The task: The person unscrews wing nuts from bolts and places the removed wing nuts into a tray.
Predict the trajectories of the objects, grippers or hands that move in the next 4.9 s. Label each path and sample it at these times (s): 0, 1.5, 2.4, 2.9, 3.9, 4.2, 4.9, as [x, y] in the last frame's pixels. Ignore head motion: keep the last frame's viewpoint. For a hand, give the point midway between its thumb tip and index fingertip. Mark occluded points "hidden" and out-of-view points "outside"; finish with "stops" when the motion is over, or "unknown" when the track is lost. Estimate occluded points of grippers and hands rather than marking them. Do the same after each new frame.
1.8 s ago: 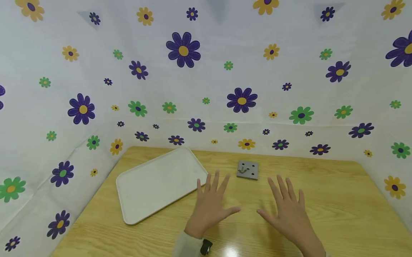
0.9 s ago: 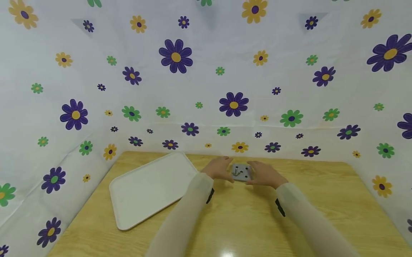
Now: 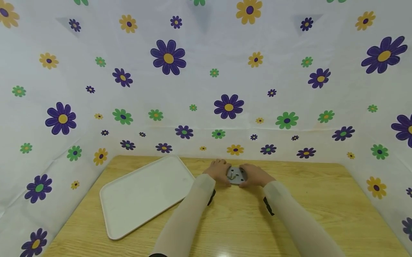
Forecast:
gray metal plate with holes and a bolt: [236, 176] [249, 198] [250, 199] [249, 204] [247, 211] [245, 211] [237, 208]
metal wing nut: [232, 177] [240, 206] [245, 210] [252, 215] [254, 223] [252, 223] [244, 219]
left hand: [224, 173] [229, 195] [239, 196] [239, 201] [240, 209] [238, 211] [232, 206]
right hand: [231, 173] [242, 195] [242, 197] [239, 201] [235, 208] [233, 208] [240, 214]

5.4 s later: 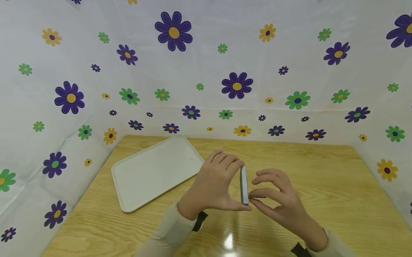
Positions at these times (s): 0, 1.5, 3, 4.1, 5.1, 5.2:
right hand: [243, 195] [241, 185] [243, 196] [239, 200] stops

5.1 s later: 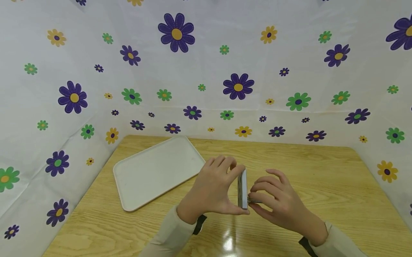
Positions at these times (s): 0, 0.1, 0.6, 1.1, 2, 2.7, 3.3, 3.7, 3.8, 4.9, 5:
metal wing nut: [250, 199] [250, 199] [249, 199] [249, 198] [250, 200] [250, 202] [246, 209] [249, 203] stops
right hand: [240, 196] [240, 197] [239, 205] [239, 193] [240, 199] [239, 200] [237, 208] [238, 195] [238, 195] [243, 199] [243, 195]

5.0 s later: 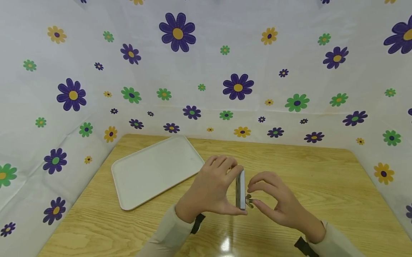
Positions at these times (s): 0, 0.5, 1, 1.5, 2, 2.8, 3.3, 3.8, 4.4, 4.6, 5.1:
right hand: [241, 193] [236, 195] [240, 191] [240, 193] [238, 196] [241, 196] [240, 199] [238, 199] [241, 195] [240, 194] [239, 202]

